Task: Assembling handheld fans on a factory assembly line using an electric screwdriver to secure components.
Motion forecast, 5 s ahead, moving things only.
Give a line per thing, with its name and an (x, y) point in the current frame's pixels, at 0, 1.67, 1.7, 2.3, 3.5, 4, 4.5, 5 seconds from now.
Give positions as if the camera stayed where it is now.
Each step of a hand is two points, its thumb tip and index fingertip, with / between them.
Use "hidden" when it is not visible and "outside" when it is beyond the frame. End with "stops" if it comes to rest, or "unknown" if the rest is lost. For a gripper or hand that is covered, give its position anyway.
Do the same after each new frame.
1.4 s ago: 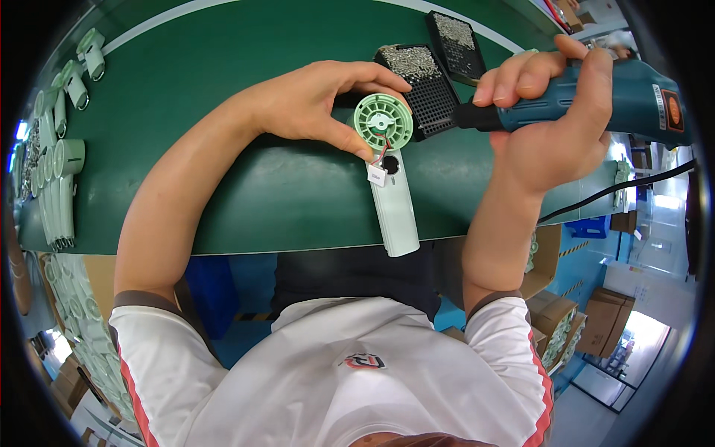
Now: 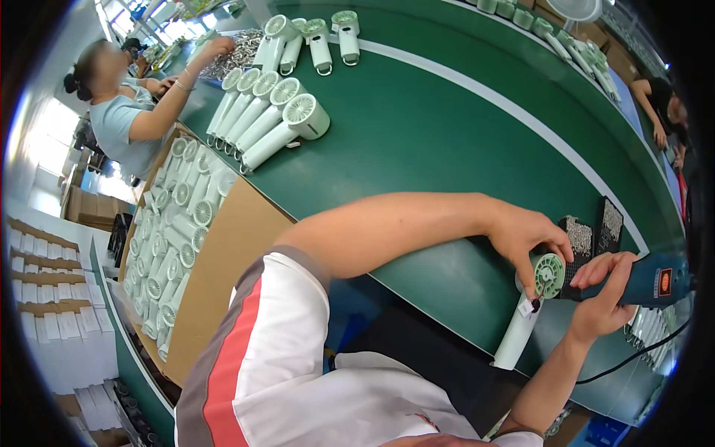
mint green handheld fan: (530, 307) (528, 298) (528, 296) (533, 253) (562, 286) (553, 291) (632, 368) (638, 398)
blue electric screwdriver: (631, 279) (608, 318) stops
left hand: (527, 298)/(567, 262) (526, 273)/(568, 243) (528, 269)/(568, 236) (534, 216)/(571, 174) (534, 253)/(568, 215) (522, 267)/(570, 204) (503, 314)/(555, 286) (499, 286)/(532, 260)
right hand: (625, 256)/(611, 260) (584, 317)/(604, 310) (574, 320)/(593, 312) (464, 318)/(523, 250) (585, 318)/(565, 290) (524, 323)/(554, 306) (604, 384)/(623, 384) (629, 403)/(629, 409)

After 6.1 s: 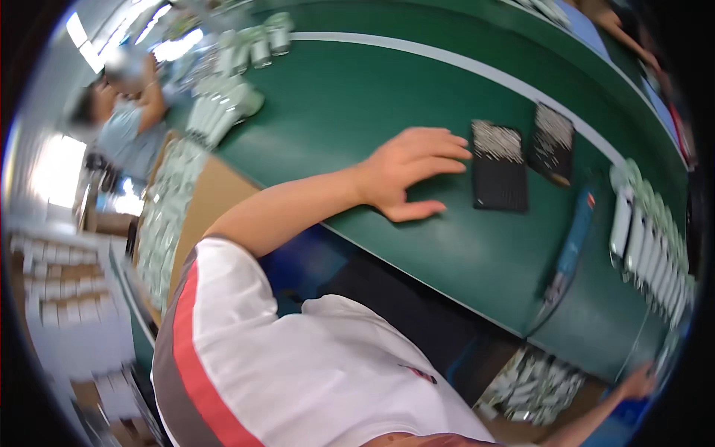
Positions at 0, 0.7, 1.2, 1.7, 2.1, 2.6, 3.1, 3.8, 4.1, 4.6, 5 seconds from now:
black perforated screw tray: (498, 165) (491, 150) (475, 153) (448, 142) (443, 139) (443, 140) (448, 145) (441, 149) (452, 146) (450, 157) (438, 146)
left hand: (436, 201)/(459, 168) (436, 104)/(440, 94) (422, 88)/(425, 81) (408, 73)/(417, 80) stops

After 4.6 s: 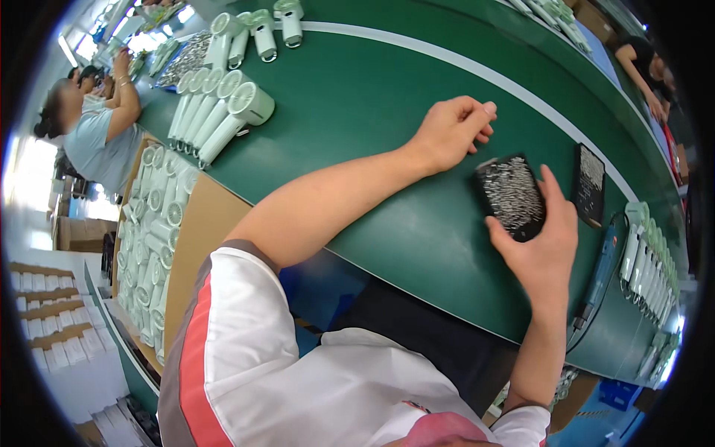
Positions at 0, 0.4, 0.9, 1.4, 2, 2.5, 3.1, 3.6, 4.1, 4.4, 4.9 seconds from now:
black perforated screw tray: (513, 199) (507, 188) (512, 182) (521, 188) (508, 194) (520, 189) (514, 186) (518, 195) (511, 195) (512, 191) (512, 185)
left hand: (491, 105)/(487, 122) (478, 97)/(480, 111) stops

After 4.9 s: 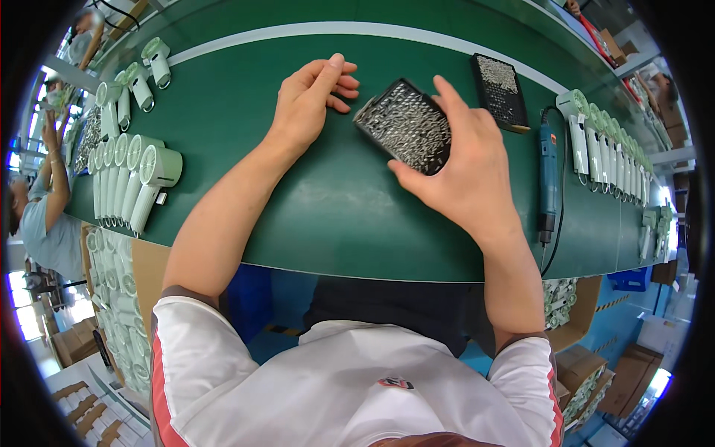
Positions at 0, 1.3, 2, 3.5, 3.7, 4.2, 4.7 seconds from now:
black perforated screw tray: (407, 129) (410, 139) (398, 141) (395, 142) (398, 140) (398, 128) (402, 124)
right hand: (412, 164)/(441, 83) (410, 169)/(439, 90) (405, 172)/(429, 89) (397, 176)/(430, 95) (397, 175)/(431, 93) (397, 165)/(441, 79) (395, 164)/(440, 79)

